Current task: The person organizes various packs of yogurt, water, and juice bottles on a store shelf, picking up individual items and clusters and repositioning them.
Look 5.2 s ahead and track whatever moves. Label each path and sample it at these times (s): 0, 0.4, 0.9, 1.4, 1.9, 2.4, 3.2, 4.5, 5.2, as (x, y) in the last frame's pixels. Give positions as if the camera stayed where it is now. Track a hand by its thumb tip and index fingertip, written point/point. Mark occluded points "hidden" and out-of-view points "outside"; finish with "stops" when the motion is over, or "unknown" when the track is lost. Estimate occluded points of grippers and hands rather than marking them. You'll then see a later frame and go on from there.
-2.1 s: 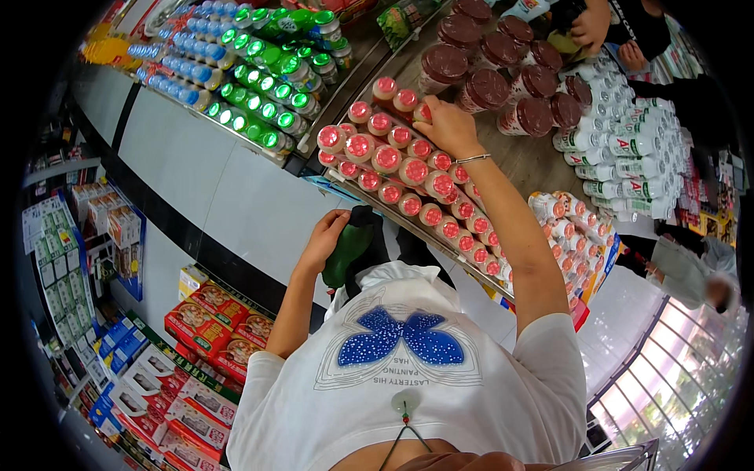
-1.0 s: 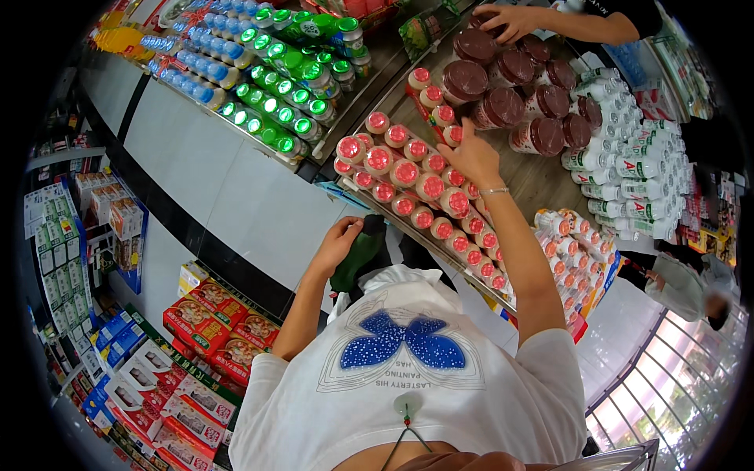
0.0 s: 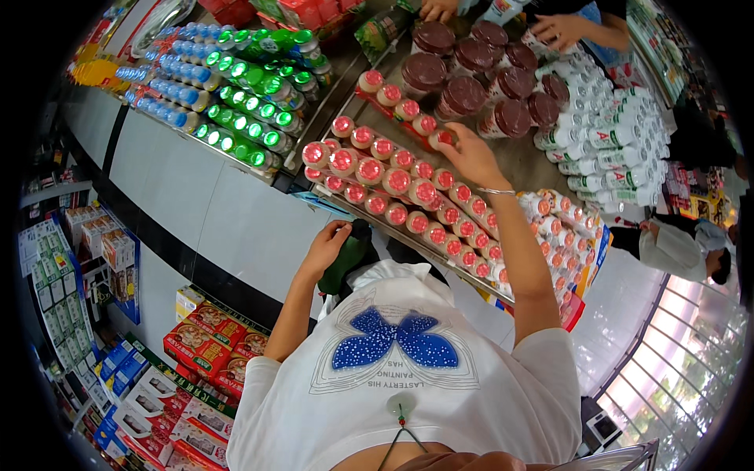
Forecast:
green and black cleaning cloth: (346, 258) (355, 271) (365, 273) (361, 271) (361, 265) (363, 261) (362, 266) (459, 198) (442, 167)
two stacked-together packs of red-capped yogurt bottles: (471, 211) (471, 211) (465, 211) (468, 206) (470, 206) (468, 202) (528, 200) (546, 309) (548, 306)
left hand: (348, 225)/(351, 226) (365, 237)/(365, 236) (371, 244)/(371, 242) (363, 241)/(364, 240) (362, 237)/(365, 235) (365, 234)/(366, 233) (364, 241)/(367, 239) (458, 214)/(474, 213) (444, 176)/(457, 162)
right hand: (442, 147)/(451, 128) (472, 247)/(488, 209) (462, 230)/(472, 187) (461, 229)/(478, 185) (450, 222)/(476, 178) (447, 215)/(475, 174) (537, 196)/(546, 179) (561, 322)/(556, 308) (561, 316)/(560, 299)

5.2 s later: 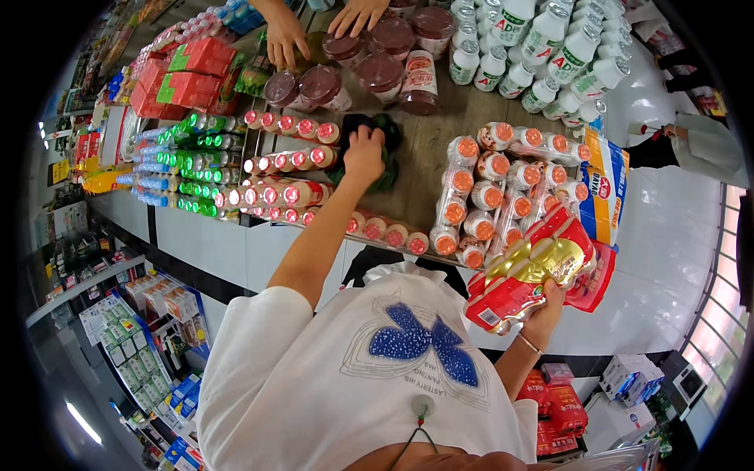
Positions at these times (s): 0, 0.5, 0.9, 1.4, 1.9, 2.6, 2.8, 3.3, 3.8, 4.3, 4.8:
green and black cleaning cloth: (372, 151) (337, 263) (310, 294) (306, 285) (304, 278) (332, 257) (368, 221) (397, 225) (356, 280) (333, 279) (327, 271)
two stacked-together packs of red-capped yogurt bottles: (530, 270) (445, 168) (387, 159) (393, 164) (385, 165) stops
five-pack of red-capped yogurt bottles: (375, 228) (375, 228) (375, 228) (375, 228) (372, 229) (448, 214) (501, 223) (499, 241) (381, 209) (384, 212) (373, 214)
left hand: (379, 159)/(385, 140) (319, 271)/(314, 248) (304, 304)/(300, 285) (299, 299)/(296, 278) (293, 290)/(290, 270) (327, 261)/(324, 240) (365, 228)/(357, 206) (399, 227)/(406, 224) (342, 269)/(353, 262) (322, 276)/(331, 269) (316, 265)/(324, 257)
right hand: (550, 280)/(553, 256) (435, 170)/(468, 125) (380, 170)/(393, 124) (388, 188)/(376, 138) (376, 239)/(368, 195) (444, 229)/(467, 200) (497, 229)/(521, 209) (498, 249)/(519, 230) (401, 245)/(412, 204) (390, 223)/(380, 196) (402, 196)/(406, 175)

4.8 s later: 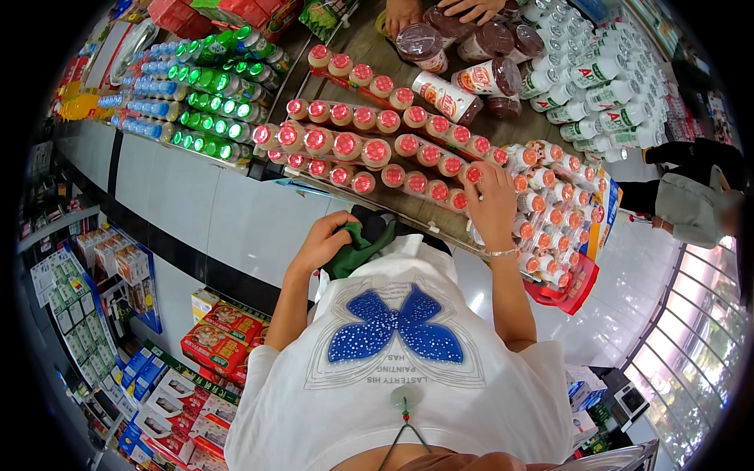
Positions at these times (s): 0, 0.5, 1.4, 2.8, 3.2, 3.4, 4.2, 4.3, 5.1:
green and black cleaning cloth: (359, 245) (357, 236) (356, 233) (351, 229) (349, 225) (351, 224) (315, 230) (313, 231) (387, 242)
five-pack of red-capped yogurt bottles: (359, 77) (359, 77) (359, 77) (476, 182) (475, 185) (476, 184) (468, 176) (468, 177) (462, 191)
left hand: (348, 237)/(357, 229) (347, 231)/(357, 223) (343, 228)/(353, 219) (340, 226)/(351, 217) (340, 221)/(351, 213) (338, 220)/(351, 211) (305, 223)/(316, 216) (302, 223)/(313, 216) (414, 207)/(415, 205)
right hand: (461, 183)/(471, 165) (443, 183)/(445, 158) (468, 155)/(472, 142) (473, 198)/(495, 176) (470, 202)/(493, 176) (472, 204)/(495, 176) (462, 188)/(477, 154) (462, 186)/(478, 153) (471, 132)/(460, 134)

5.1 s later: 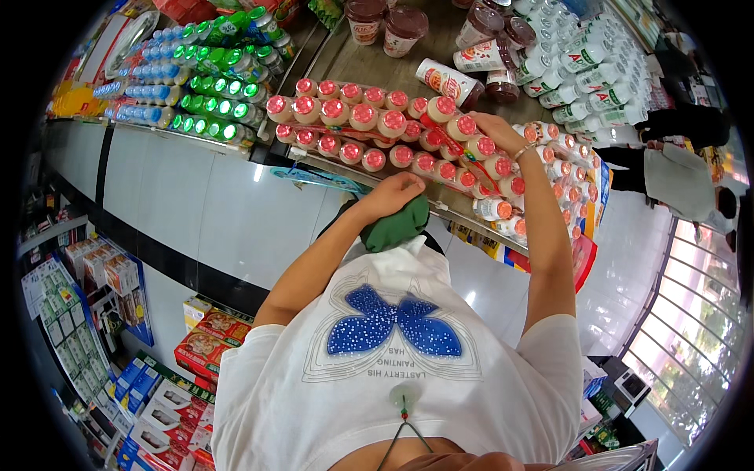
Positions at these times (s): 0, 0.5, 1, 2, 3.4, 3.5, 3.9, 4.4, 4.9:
green and black cleaning cloth: (396, 224) (412, 211) (407, 217) (396, 219) (305, 227) (307, 228) (288, 222) (261, 231) (272, 255)
two stacked-together packs of red-capped yogurt bottles: (449, 144) (443, 143) (437, 152) (443, 159) hidden hidden hidden hidden (441, 151)
five-pack of red-capped yogurt bottles: (333, 113) (333, 113) (333, 113) (333, 113) (332, 114) (335, 114) (344, 115) (290, 114) (202, 106)
left hand: (423, 186)/(421, 186) (431, 174)/(420, 191) (426, 179)/(419, 199) (424, 191)/(411, 201) (304, 188)/(313, 195) (303, 190)/(312, 197) (283, 186)/(293, 192) (253, 196)/(263, 200) (253, 229)/(263, 232)
right hand: (473, 114)/(461, 118) (453, 123)/(443, 122) (452, 133)/(441, 129) (444, 126)/(430, 124) (364, 142)/(365, 106) (353, 137)/(354, 100) (348, 136)/(353, 98) (298, 139)/(304, 96) (205, 118)/(210, 100)

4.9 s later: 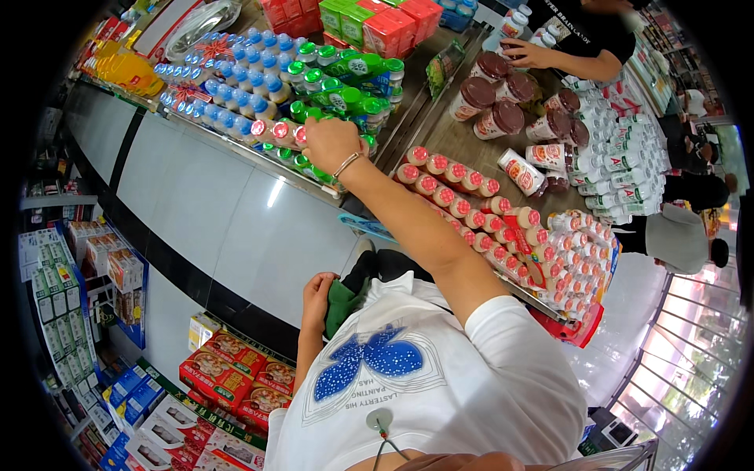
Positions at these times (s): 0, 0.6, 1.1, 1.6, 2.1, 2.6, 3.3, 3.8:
green and black cleaning cloth: (345, 301) (347, 290) (360, 278) (361, 260) (360, 249) (378, 243) (408, 223) (392, 224)
five-pack of red-capped yogurt bottles: (431, 217) (431, 217) (431, 217) (431, 217) (431, 217) (431, 218) (445, 189) (466, 154)
five-pack of red-capped yogurt bottles: (443, 197) (443, 197) (443, 197) (443, 197) (443, 197) (443, 197) (458, 168) (479, 138)
five-pack of red-capped yogurt bottles: (455, 172) (455, 172) (455, 172) (455, 172) (455, 172) (455, 172) (472, 146) (491, 122)
left hand: (329, 274)/(337, 277) (340, 257)/(346, 262) (360, 246)/(364, 251) (370, 227)/(374, 232) (383, 223)/(384, 228) (404, 222)/(406, 228) (422, 190)/(425, 194) (413, 191)/(415, 195)
right hand: (305, 151)/(314, 133) (364, 155)/(368, 126) (428, 226)/(443, 171) (435, 224)/(442, 170) (429, 229)/(436, 190) (456, 239)/(450, 232) (460, 189)/(452, 187) (476, 165)/(468, 162)

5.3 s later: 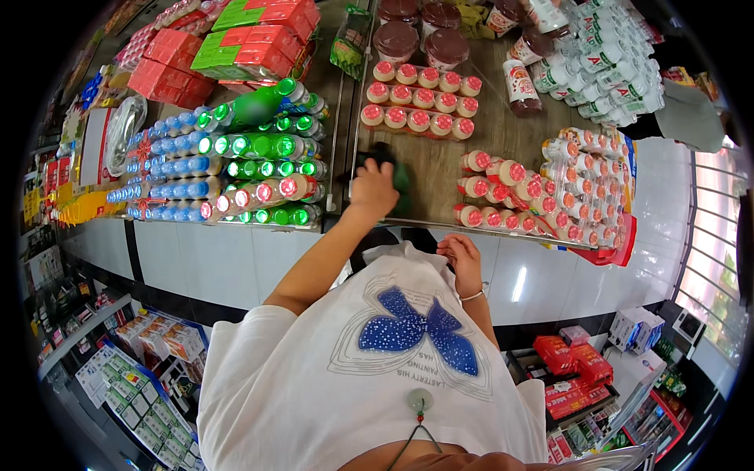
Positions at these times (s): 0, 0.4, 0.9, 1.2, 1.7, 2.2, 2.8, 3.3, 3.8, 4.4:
green and black cleaning cloth: (385, 177) (408, 180) (381, 217) (380, 212) (396, 122) (363, 235) (351, 236) (349, 241) stops
five-pack of red-capped yogurt bottles: (418, 121) (418, 121) (418, 121) (418, 124) (420, 124) (415, 175) (409, 208) stops
five-pack of red-capped yogurt bottles: (423, 99) (423, 99) (423, 99) (423, 99) (423, 99) (423, 99) (423, 99) (428, 99) (421, 158) (416, 181)
left hand: (395, 193)/(387, 173) (408, 184)/(409, 161) (376, 210)/(378, 192) (373, 203)/(374, 185) (387, 145)/(397, 116) (355, 232)/(353, 209) (340, 233)/(339, 213) (339, 243)/(337, 221) stops
right hand: (452, 239)/(446, 237) (449, 237)/(443, 236) (438, 152)/(443, 137) (436, 136)/(433, 110) (435, 141)/(431, 114) (422, 186)/(419, 162) (421, 219)/(413, 192) (444, 112)/(445, 91) (434, 174)/(430, 146) (422, 147)/(426, 122)

